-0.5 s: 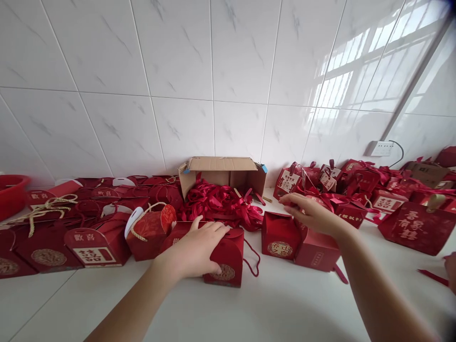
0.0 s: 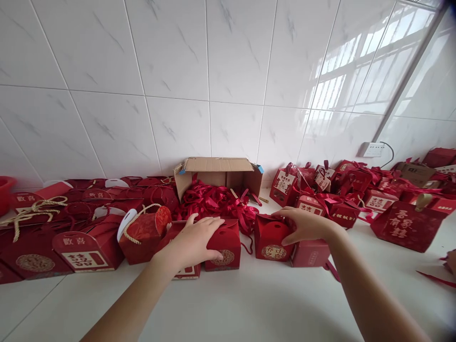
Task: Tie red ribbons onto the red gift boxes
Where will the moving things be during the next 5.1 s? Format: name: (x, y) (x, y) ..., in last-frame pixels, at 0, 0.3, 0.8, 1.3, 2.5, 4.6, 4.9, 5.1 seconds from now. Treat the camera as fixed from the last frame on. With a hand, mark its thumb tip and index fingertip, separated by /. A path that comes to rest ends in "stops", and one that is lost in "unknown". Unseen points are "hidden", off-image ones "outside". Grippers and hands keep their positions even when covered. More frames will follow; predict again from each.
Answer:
red gift box with round gold emblem: (222, 247) (219, 250) (216, 254) stops
red gift box with round gold emblem: (274, 239) (256, 251) (253, 256) stops
red gift box with double-happiness label: (311, 248) (311, 248) (294, 243) (290, 237) (284, 248) stops
red satin ribbon: hidden hidden hidden hidden hidden hidden (229, 196) (231, 175)
left hand: (224, 258)/(225, 221) (222, 262)/(226, 224) (220, 269)/(221, 217) (205, 257)/(207, 208) (113, 247)/(116, 191) unknown
right hand: (285, 243)/(270, 216) (267, 258)/(250, 226) (283, 236)/(283, 212) (296, 241)/(279, 199) (230, 176)/(233, 173) (222, 206)/(225, 203) (229, 186)/(230, 184) (234, 160)/(235, 159)

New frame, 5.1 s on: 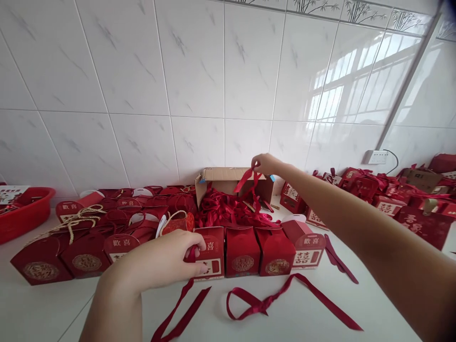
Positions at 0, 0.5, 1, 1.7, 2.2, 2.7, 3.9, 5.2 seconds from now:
red satin ribbon: (178, 304) (192, 310) (189, 319) stops
red satin ribbon: (249, 182) (294, 106) (265, 237) (262, 256) (247, 247) (257, 257) (250, 273) (252, 227)
red satin ribbon: hidden hidden (276, 317) (257, 331) stops
left hand: (206, 264)/(204, 261) (210, 234)/(205, 199) (239, 225)/(238, 200) (217, 257)/(227, 222) (246, 224)/(242, 219) (258, 234)/(250, 208) (237, 235)/(246, 237) (238, 225)/(240, 229)
right hand: (252, 169)/(252, 168) (321, 36)/(328, 33) (250, 204)/(242, 208) (250, 230)/(262, 252) (240, 245)/(244, 253) (255, 240)/(260, 253) (247, 251)/(258, 268) (266, 201)/(267, 198)

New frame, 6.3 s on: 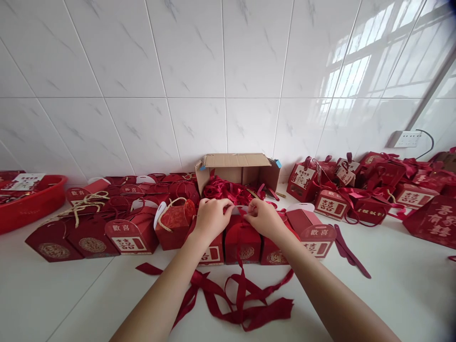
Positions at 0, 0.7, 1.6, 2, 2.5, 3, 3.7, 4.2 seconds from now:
red satin ribbon: (239, 233) (239, 234) (237, 231) (237, 227) (237, 225) (235, 225) (235, 196) (243, 247)
left hand: (232, 206)/(234, 209) (237, 206)/(240, 210) (237, 210)/(243, 214) (237, 206)/(242, 207) (238, 203)/(243, 203) (241, 202)/(243, 205) (233, 143)/(231, 132) unknown
right hand: (246, 217)/(250, 214) (246, 216)/(249, 215) (247, 216)/(251, 214) (248, 213)/(251, 212) (246, 212)/(248, 211) (245, 211)/(247, 211) (267, 188)/(270, 195) (270, 217)/(268, 226)

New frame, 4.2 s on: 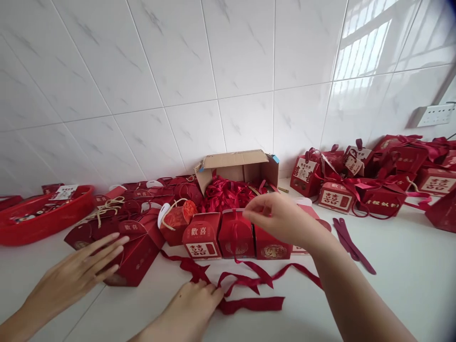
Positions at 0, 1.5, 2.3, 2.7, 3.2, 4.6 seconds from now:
red satin ribbon: hidden (187, 314) (188, 298) (189, 294) (189, 293) (193, 287)
right hand: (247, 217)/(248, 225) (221, 245)/(206, 261) (205, 221)/(205, 223) (202, 224)/(208, 230) (202, 224)/(207, 228) (201, 227)/(199, 226)

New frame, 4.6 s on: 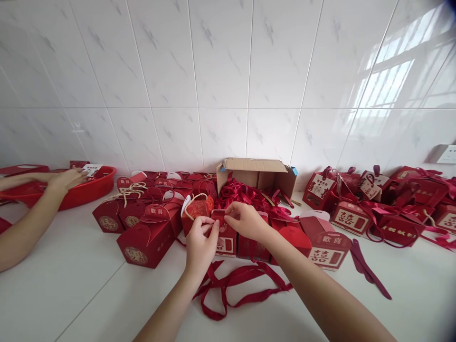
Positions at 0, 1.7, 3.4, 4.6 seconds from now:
red satin ribbon: (212, 274) (218, 237) (216, 232) (214, 230)
left hand: (220, 220)/(213, 225) (219, 201)/(214, 206) (216, 204)/(205, 195) (219, 203)/(219, 197)
right hand: (227, 219)/(224, 217) (227, 209)/(224, 208) (227, 207)/(227, 204) (231, 207)/(226, 201)

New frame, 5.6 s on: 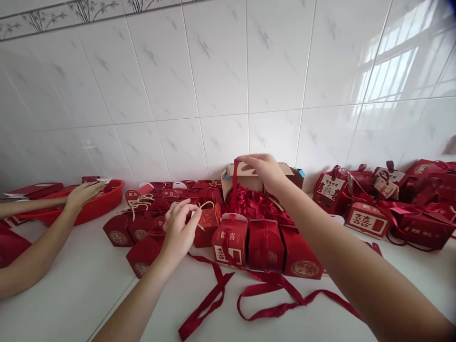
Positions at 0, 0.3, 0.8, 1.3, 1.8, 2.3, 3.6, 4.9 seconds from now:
red satin ribbon: (276, 311) (276, 311) (277, 312) (271, 329) (269, 336) (306, 322) (309, 296) (320, 271)
red satin ribbon: (208, 301) (208, 301) (198, 301) (203, 297) (203, 297) (203, 297) hidden hidden
red satin ribbon: (232, 217) (232, 222) (231, 245) (231, 245) (231, 245) (231, 245) hidden hidden
left hand: (199, 212)/(201, 216) (208, 273)/(205, 278) (192, 309)/(191, 310) (244, 312)/(244, 319) (253, 294)/(252, 304) (304, 302)/(309, 313) (291, 228)/(300, 235) (325, 204)/(321, 212)
right hand: (241, 159)/(236, 161) (251, 163)/(246, 157) (300, 298)/(297, 311) outside/(287, 339) (279, 334)/outside (304, 292)/(297, 306) (320, 250)/(335, 265) (321, 218)/(317, 222)

